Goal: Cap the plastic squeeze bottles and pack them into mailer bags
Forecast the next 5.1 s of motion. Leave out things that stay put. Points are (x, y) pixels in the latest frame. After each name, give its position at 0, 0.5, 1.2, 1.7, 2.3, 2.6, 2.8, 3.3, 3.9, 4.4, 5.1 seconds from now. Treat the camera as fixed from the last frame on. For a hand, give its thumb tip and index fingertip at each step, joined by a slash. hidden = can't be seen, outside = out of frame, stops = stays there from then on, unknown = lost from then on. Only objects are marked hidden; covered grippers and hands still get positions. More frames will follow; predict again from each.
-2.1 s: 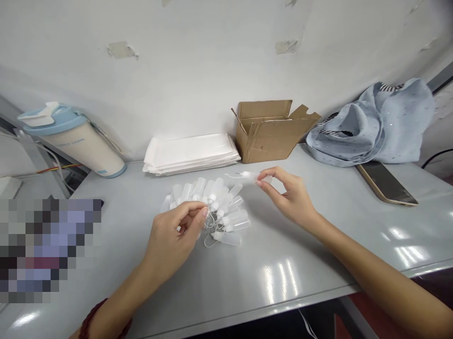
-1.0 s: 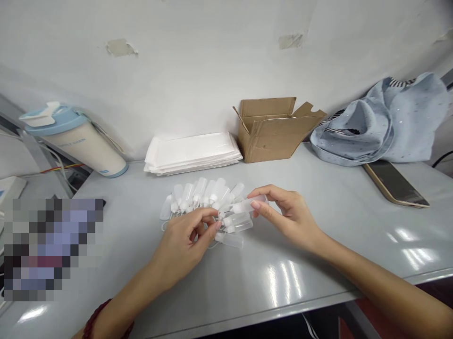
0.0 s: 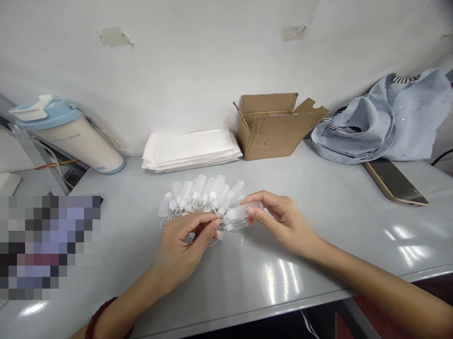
white bubble mailer: (191, 145) (191, 145) (191, 145) (191, 145) (191, 145) (191, 145) (191, 145) (181, 145) (209, 162) (218, 153) (273, 198)
small translucent squeeze bottle: (243, 212) (240, 218) (241, 216) (241, 218) (234, 206) (234, 206) (234, 206) (234, 206) (234, 206) (234, 206) hidden
left hand: (216, 221)/(223, 231) (215, 226)/(221, 228) (215, 227)/(221, 232) (214, 231)/(223, 233) (213, 220)/(215, 218) (189, 203)/(193, 208) (181, 197)/(186, 201) (182, 195)/(186, 200) (152, 172)/(163, 179) (168, 176)/(171, 176) (228, 205)/(224, 213)
right hand: (248, 209)/(241, 208) (247, 215)/(238, 215) (247, 212)/(237, 214) (246, 211)/(237, 218) (250, 196)/(246, 191) (252, 193)/(246, 190) (247, 172)/(241, 172) (212, 153)/(210, 143) (259, 184)/(250, 191) (267, 189)/(256, 179) (256, 220)/(238, 184)

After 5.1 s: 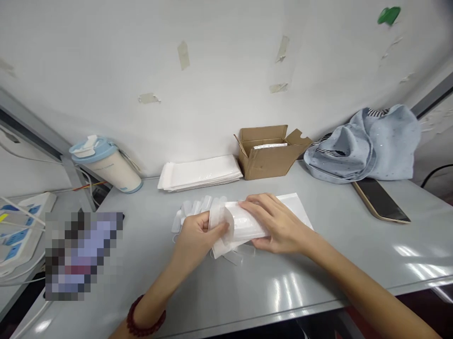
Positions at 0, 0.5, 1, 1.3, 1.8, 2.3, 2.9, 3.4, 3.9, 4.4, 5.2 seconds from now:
white bubble mailer: (260, 222) (275, 196) (275, 199) (268, 209) (270, 193) (270, 196) (270, 201) (266, 217) (271, 204) (269, 205) (267, 225)
small translucent squeeze bottle: hidden (210, 210) (218, 196) (235, 214) hidden hidden hidden hidden hidden hidden hidden
small translucent squeeze bottle: hidden hidden hidden hidden (214, 210) (214, 210) (215, 199) (231, 227) hidden hidden hidden
left hand: (230, 224)/(227, 230) (211, 217)/(207, 215) (205, 211)/(205, 219) (220, 217)/(226, 217) (200, 210)/(196, 214) (206, 222)/(199, 229) (198, 208)/(198, 213) (223, 224)/(228, 229) (198, 210)/(194, 213) (197, 209)/(197, 214) (227, 228)/(236, 232)
right hand: (253, 237)/(238, 207) (273, 206)/(262, 184) (267, 210)/(256, 188) (263, 221)/(249, 196) (269, 207)/(261, 181) (266, 208)/(257, 185) (264, 213)/(253, 190) (254, 230)/(240, 206) (265, 214)/(252, 192) (263, 215)/(250, 193) (252, 236)/(239, 211)

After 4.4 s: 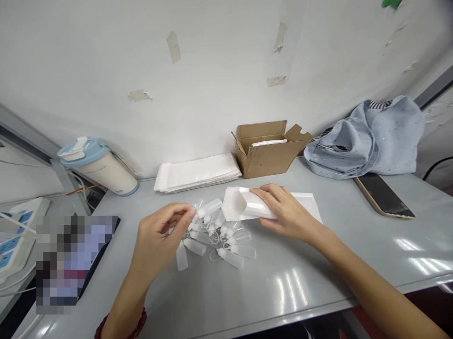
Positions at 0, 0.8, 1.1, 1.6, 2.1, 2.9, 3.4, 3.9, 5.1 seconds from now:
white bubble mailer: (270, 205) (269, 227) (262, 223) (258, 220) (281, 219) (286, 191) (284, 191) (286, 193) (283, 181)
white bubble mailer: (197, 170) (197, 170) (197, 170) (197, 170) (197, 170) (197, 170) (198, 171) (197, 172) (226, 195)
left hand: (194, 211)/(194, 217) (227, 231)/(235, 235) (220, 222)/(217, 227) (220, 217)/(219, 247) (233, 228)/(243, 222) (257, 188)/(252, 185) (216, 176)/(213, 169) (212, 177)/(211, 169) (181, 195)/(192, 197)
right hand: (263, 215)/(249, 193) (253, 238)/(238, 212) (257, 233)/(245, 205) (255, 231)/(239, 218) (261, 229)/(254, 235) (264, 208)/(261, 186) (262, 210)/(257, 188) (258, 204)/(257, 185) (274, 200)/(251, 188)

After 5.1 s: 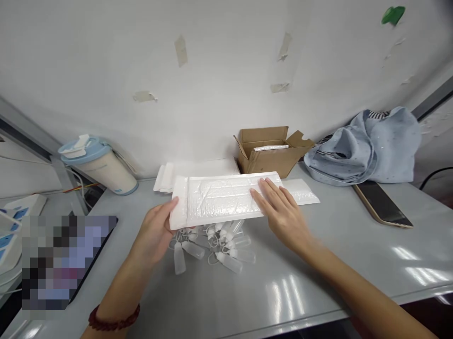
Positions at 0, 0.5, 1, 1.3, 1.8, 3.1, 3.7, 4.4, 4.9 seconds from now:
white bubble mailer: (228, 199) (260, 221) (265, 209) (275, 201) (272, 205) (274, 207) (269, 215) (265, 224) (271, 207)
small translucent squeeze bottle: hidden hidden hidden hidden hidden (198, 213) (208, 218) (226, 222) hidden
left hand: (182, 196)/(192, 199) (227, 235)/(229, 236) (204, 213)/(202, 219) (217, 234)/(212, 235) (207, 235)/(207, 239) (193, 219)/(185, 221) (209, 223)/(203, 221) (217, 225)/(219, 226) (192, 211)/(192, 206)
right hand: (274, 205)/(252, 192) (268, 239)/(239, 206) (265, 220)/(252, 193) (269, 209)/(259, 187) (267, 212)/(256, 190) (270, 214)/(257, 192) (264, 220)/(251, 199) (258, 230)/(243, 209) (264, 218)/(255, 195)

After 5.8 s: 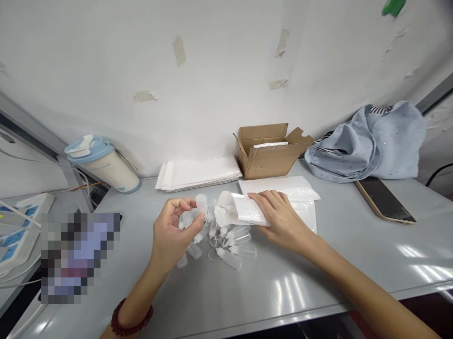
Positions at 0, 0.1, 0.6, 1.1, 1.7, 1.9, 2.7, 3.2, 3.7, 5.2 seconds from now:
white bubble mailer: (265, 211) (265, 211) (265, 214) (264, 219) (264, 217) (262, 220) (258, 221) (268, 218) (292, 231) (284, 189)
small translucent squeeze bottle: (202, 206) (201, 206) (216, 215) (227, 224) hidden hidden hidden hidden hidden hidden
left hand: (202, 214)/(188, 212) (202, 216)/(189, 213) (209, 221)/(209, 215) (223, 226)/(223, 221) (216, 220)/(227, 221) (220, 223)/(237, 221) (217, 223)/(221, 217) (218, 234)/(228, 220) (232, 231)/(243, 227) (215, 177)/(213, 170)
right hand: (260, 219)/(247, 198) (259, 218)/(247, 198) (260, 221)/(247, 200) (254, 229)/(241, 207) (259, 225)/(245, 204) (256, 227)/(243, 206) (259, 230)/(244, 202) (255, 225)/(238, 219) (265, 237)/(246, 234) (261, 209)/(255, 190)

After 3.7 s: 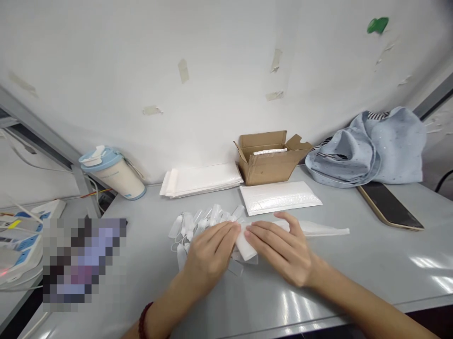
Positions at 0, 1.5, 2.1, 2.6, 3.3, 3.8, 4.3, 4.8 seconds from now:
white bubble mailer: (287, 234) (284, 194) (284, 194) (276, 189) stops
white bubble mailer: (201, 178) (202, 180) (203, 179) (239, 204) (257, 223) (263, 218) (269, 208) (272, 210)
small translucent squeeze bottle: hidden hidden hidden hidden hidden hidden (228, 225) (220, 212)
left hand: (232, 235)/(243, 231) (216, 183)/(215, 176) (217, 183)/(216, 178) (230, 217)/(232, 216) (220, 223)/(224, 216) (224, 223)/(223, 225) (225, 240)/(222, 246) (212, 220)/(209, 232)
right hand: (263, 241)/(245, 238) (261, 214)/(255, 195) (259, 212)/(257, 195) (272, 204)/(255, 194) (262, 243)/(243, 206) (264, 237)/(247, 204) (269, 219)/(256, 193) (267, 222)/(255, 196)

